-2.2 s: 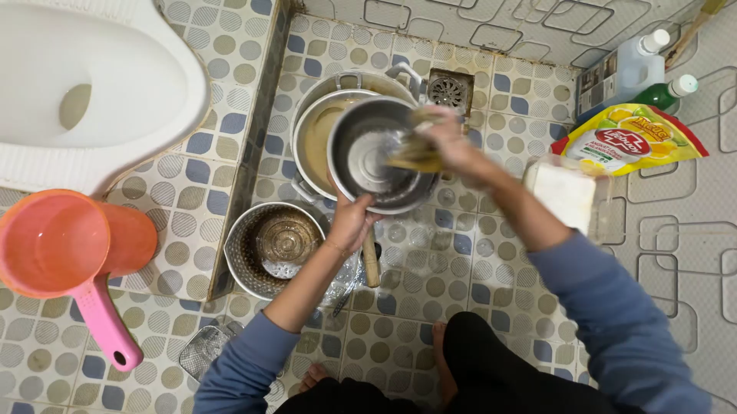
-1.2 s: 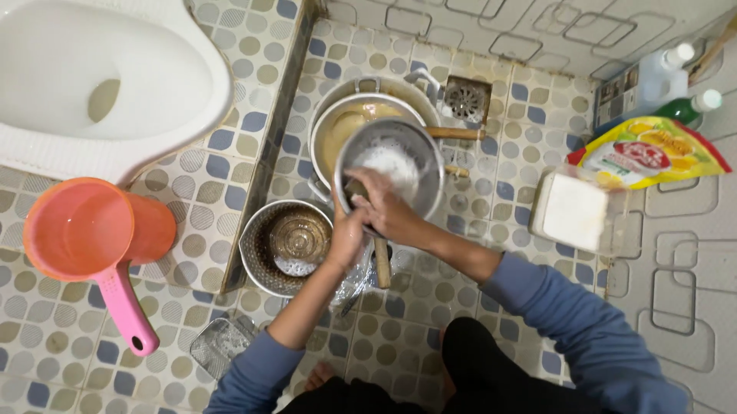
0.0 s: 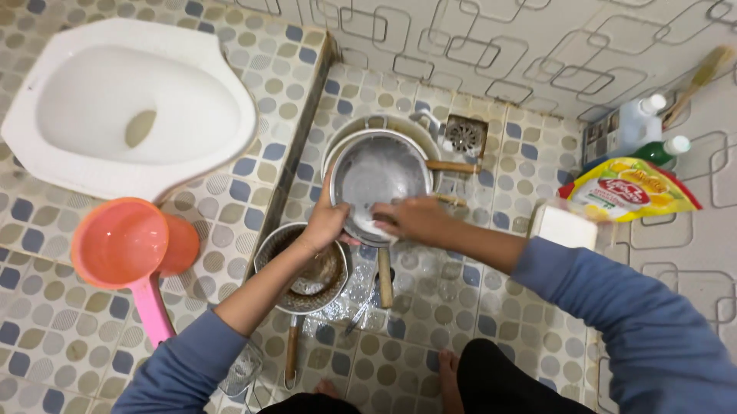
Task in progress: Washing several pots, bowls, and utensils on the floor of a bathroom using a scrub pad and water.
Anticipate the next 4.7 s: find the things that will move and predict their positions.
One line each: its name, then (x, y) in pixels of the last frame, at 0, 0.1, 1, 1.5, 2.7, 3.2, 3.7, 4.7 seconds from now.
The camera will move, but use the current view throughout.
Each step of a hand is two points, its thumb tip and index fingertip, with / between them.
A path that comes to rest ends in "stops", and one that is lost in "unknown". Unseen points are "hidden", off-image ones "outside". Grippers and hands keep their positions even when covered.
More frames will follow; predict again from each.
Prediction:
round metal bowl: (380, 184) (380, 175) (388, 175) (386, 165) (387, 182) (379, 197) (384, 196) (371, 165)
green-yellow scrub pad: (383, 215) (373, 212) (350, 180) (359, 183) (425, 126) (361, 149) (368, 143) (362, 160)
left hand: (347, 208)/(330, 163) (345, 197)/(328, 154) (354, 199)/(357, 199) (360, 194)/(332, 160) (343, 153)/(361, 166) (347, 156)/(367, 160) (342, 154)/(371, 155) (325, 145)/(347, 149)
right hand: (376, 229)/(377, 217) (365, 224)/(364, 219) (355, 194)/(354, 170) (360, 189)/(353, 175) (413, 129)/(413, 123) (360, 140)/(353, 125) (375, 135)/(363, 121) (348, 207)/(347, 181)

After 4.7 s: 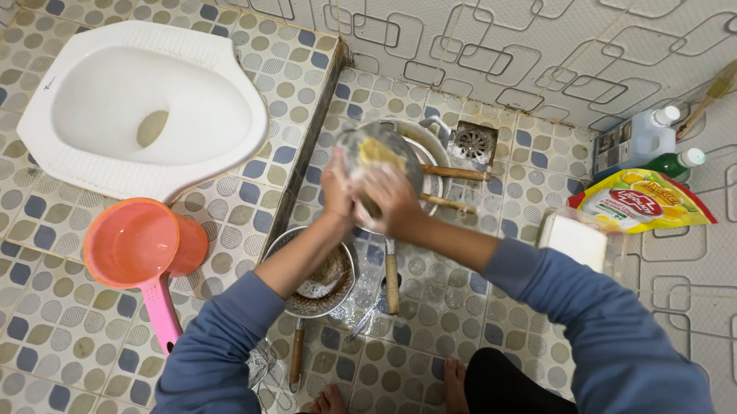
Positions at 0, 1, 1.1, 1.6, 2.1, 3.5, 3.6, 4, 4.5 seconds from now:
round metal bowl: (380, 170) (392, 205) (401, 225) (451, 231) (462, 303) (454, 306) stops
green-yellow scrub pad: (373, 167) (413, 164) (403, 177) (497, 233) (556, 257) stops
left hand: (337, 150)/(357, 154) (360, 168)/(378, 172) (377, 185)/(390, 189) (451, 235)/(453, 222) (449, 343)/(463, 344) (374, 173)/(385, 160) (374, 176)/(384, 165) (384, 185)/(390, 179) (388, 189)/(379, 187)
right hand: (357, 212)/(358, 187) (398, 167)/(395, 148) (391, 165)/(398, 170) (486, 183)/(479, 184) (547, 260)/(561, 243) (548, 256)/(564, 248) (549, 256)/(564, 246) (549, 256)/(564, 251) (549, 256)/(564, 253)

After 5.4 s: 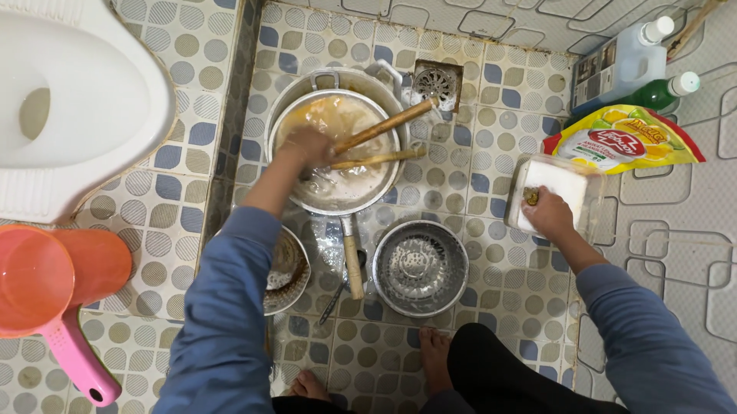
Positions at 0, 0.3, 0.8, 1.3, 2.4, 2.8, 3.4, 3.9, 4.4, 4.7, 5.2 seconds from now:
green-yellow scrub pad: (531, 197) (530, 196) (530, 196) (531, 197) (530, 199) (532, 202) (531, 199) (529, 201) (539, 189) (548, 190) (411, 157)
ladle with light wooden handle: (368, 161) (368, 161) (368, 161) (368, 161) (363, 120) (305, 116) (307, 195) (309, 204) (310, 174) (363, 214) (412, 217)
left hand: (342, 158)/(332, 149) (319, 159)/(318, 147) (332, 150)/(336, 144) (333, 169)/(336, 150) (346, 139)/(359, 108) (321, 117)/(320, 103) (317, 160)/(319, 149) (315, 171)/(324, 170) (308, 159)/(304, 147) (354, 175)/(359, 158) (408, 195)/(406, 189)
right hand: (521, 201)/(536, 195) (521, 201)/(537, 193) (522, 201)/(538, 192) (521, 201)/(536, 194) (521, 206)/(543, 185) (529, 212)/(530, 195) (527, 209)/(534, 192) (522, 204)/(528, 195) (531, 194)/(549, 188) (561, 164)/(551, 165) (392, 162)/(401, 155)

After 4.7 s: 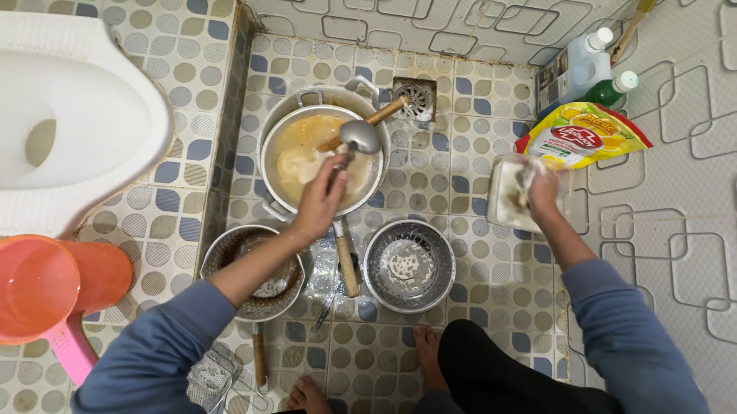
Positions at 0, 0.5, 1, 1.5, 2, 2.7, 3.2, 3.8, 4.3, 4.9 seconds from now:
green-yellow scrub pad: (524, 184) (393, 155) (402, 182) (400, 170) (388, 133) (402, 94) (372, 142) (386, 153) (381, 158) (402, 144)
ladle with light wooden handle: (344, 163) (382, 177) (388, 160) (387, 152) (361, 196) (357, 200) (359, 208) (366, 219) (360, 220) (373, 218)
left hand: (343, 173)/(347, 158) (393, 190)/(391, 185) (379, 174)/(376, 145) (383, 174)/(363, 127) (392, 112)/(378, 85) (347, 124)/(381, 143) (352, 127)/(380, 138) (369, 147)/(371, 146) (375, 161)/(379, 154) (377, 145)/(383, 138)
right hand: (531, 160)/(524, 161) (376, 160)/(384, 155) (413, 128)/(382, 145) (417, 107)/(395, 117) (396, 97)/(375, 100) (389, 109)/(392, 83) (374, 142)/(378, 123) (377, 164)/(382, 149) (381, 168)/(379, 142) (385, 140)/(390, 139)

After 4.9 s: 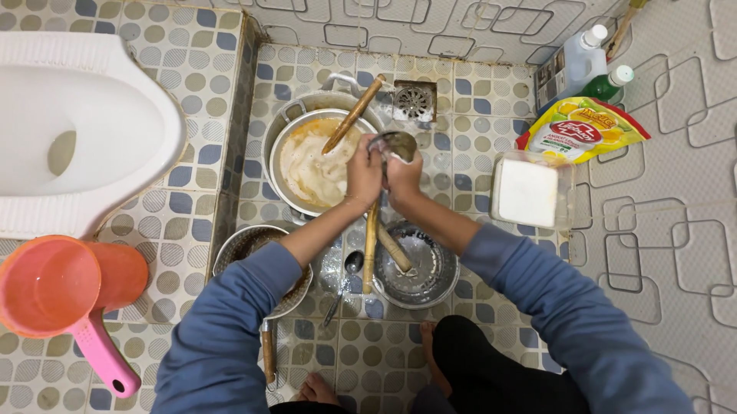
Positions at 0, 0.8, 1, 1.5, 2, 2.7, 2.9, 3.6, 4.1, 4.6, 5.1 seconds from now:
green-yellow scrub pad: (400, 146) (400, 128) (397, 133) (395, 158) (405, 201) (521, 186) (516, 185) (508, 188) (513, 188) (517, 197) (509, 161)
ladle with light wooden handle: (372, 219) (388, 197) (400, 198) (402, 194) (371, 198) (340, 302) (339, 307) stops
metal spoon with dark wooden handle: (349, 118) (349, 118) (349, 118) (349, 118) (349, 118) (349, 118) (349, 118) (351, 120) (346, 119) (283, 93) (284, 115)
left hand: (375, 147)/(381, 140) (381, 131)/(404, 108) (386, 128)/(407, 115) (361, 114)/(369, 108) (340, 155)/(340, 154) (341, 258)/(356, 254) (350, 274)/(348, 261) (336, 162)/(323, 164) (336, 149)/(332, 139) (312, 126)/(306, 109) (312, 124)/(306, 119)
right hand: (383, 142)/(387, 141) (382, 137)/(380, 137) (384, 138)/(382, 144) (377, 165)/(370, 176) (386, 215)/(388, 218) (505, 183)/(526, 171) (501, 191)/(531, 170) (497, 197)/(507, 186) (503, 196)/(516, 187) (510, 194)/(517, 188) (503, 150)/(499, 150)

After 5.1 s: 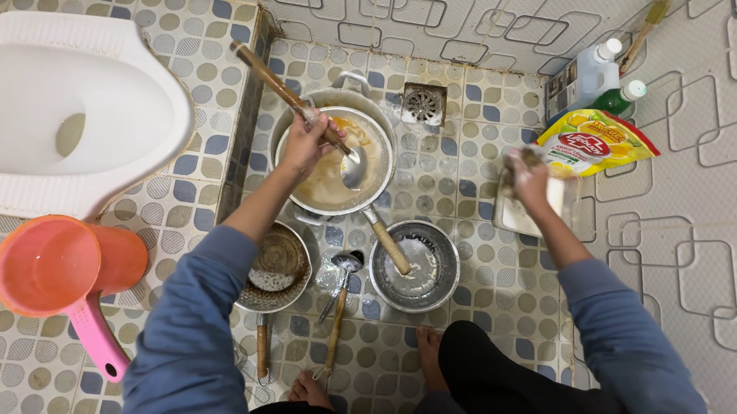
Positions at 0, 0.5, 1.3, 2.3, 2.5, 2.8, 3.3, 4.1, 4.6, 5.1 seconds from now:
green-yellow scrub pad: (518, 167) (457, 172) (433, 129) (437, 151) (439, 147) (444, 144) (448, 146) (449, 146) (449, 144) (457, 146)
metal spoon with dark wooden handle: (299, 106) (346, 110) (383, 128) (368, 131) (366, 130) (370, 130) (373, 134) (375, 135) (374, 135) (383, 136)
left hand: (326, 117)/(319, 112) (351, 136)/(348, 118) (367, 152)/(372, 148) (337, 171)/(332, 161) (337, 169)/(342, 163) (332, 163)/(336, 161) (328, 165)/(338, 162) (332, 163)/(338, 159) (343, 146)/(336, 150) (349, 144)/(349, 148)
right hand: (512, 155)/(509, 155) (445, 163)/(447, 171) (419, 124)/(430, 120) (429, 166)/(432, 141) (429, 158)/(436, 143) (433, 153)/(440, 138) (436, 155)/(448, 132) (437, 151)/(441, 143) (435, 145)/(437, 146) (443, 144)/(444, 151)

